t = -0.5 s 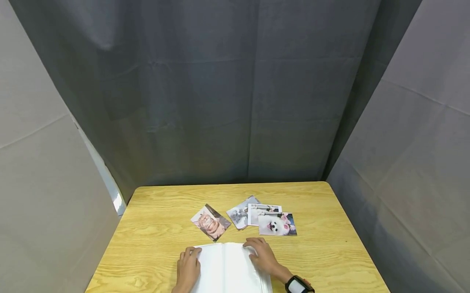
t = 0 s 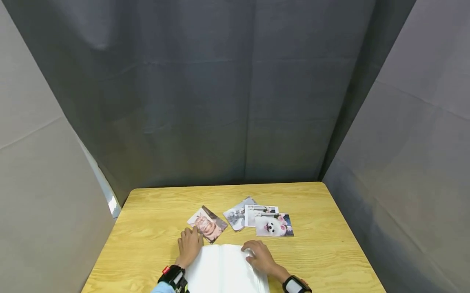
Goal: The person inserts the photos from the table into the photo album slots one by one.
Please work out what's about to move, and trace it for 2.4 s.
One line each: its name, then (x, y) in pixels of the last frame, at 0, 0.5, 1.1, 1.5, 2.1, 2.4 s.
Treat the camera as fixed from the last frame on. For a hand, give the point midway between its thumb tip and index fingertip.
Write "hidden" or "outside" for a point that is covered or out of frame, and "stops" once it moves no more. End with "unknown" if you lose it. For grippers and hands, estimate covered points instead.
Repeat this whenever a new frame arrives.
pinkish-brown portrait photo: (208, 224) (209, 224) (206, 228) (204, 226) (212, 220) (221, 226)
left hand: (202, 234) (204, 223) (199, 228) (195, 222) (205, 217) (212, 223)
right hand: (246, 253) (246, 253) (246, 253) (246, 253) (242, 240) (238, 225)

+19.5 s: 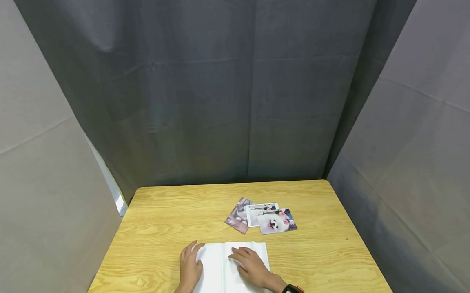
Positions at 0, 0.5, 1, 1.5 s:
left hand: (204, 252) (212, 255) (229, 229) (235, 220)
right hand: (235, 259) (249, 253) stops

